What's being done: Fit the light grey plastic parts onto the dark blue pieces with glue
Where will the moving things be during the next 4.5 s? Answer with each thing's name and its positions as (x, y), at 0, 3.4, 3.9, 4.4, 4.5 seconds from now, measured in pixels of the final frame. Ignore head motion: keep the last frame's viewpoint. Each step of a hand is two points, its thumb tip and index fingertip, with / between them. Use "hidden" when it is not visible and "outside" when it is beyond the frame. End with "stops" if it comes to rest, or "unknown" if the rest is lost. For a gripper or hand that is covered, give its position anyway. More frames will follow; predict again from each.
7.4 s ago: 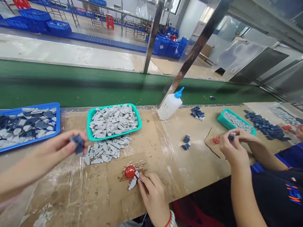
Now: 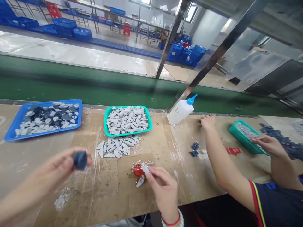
dark blue plastic piece: hidden (150, 97) (137, 125) (115, 171) (126, 169)
light grey plastic part: hidden (155, 156) (150, 171) (153, 168) (140, 169)
right hand: (146, 172)/(145, 170) (156, 161)/(154, 159) (152, 177)/(149, 174) (156, 171)/(151, 168) (143, 176)/(141, 172)

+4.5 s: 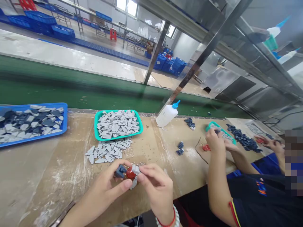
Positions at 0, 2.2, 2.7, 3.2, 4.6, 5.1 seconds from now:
dark blue plastic piece: hidden (143, 107) (131, 130) (98, 193) hidden hidden
left hand: (130, 177)/(131, 170) (143, 108)/(144, 107) unknown

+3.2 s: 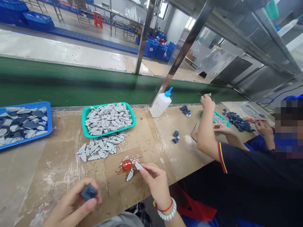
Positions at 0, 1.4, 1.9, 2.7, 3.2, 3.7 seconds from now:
dark blue plastic piece: hidden (132, 95) (132, 95) (136, 93) (125, 119) (101, 174)
light grey plastic part: hidden hidden (113, 113) (148, 145) (136, 167) (137, 163)
right hand: (140, 168)/(137, 167) (120, 125)/(117, 123) (110, 115)/(112, 112) (145, 150)/(147, 147) (141, 171)/(137, 169) (139, 168)/(136, 163)

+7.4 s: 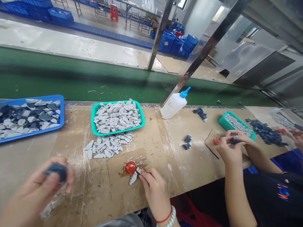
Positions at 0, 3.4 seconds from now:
right hand: (144, 174)/(139, 173) (152, 152)/(146, 148)

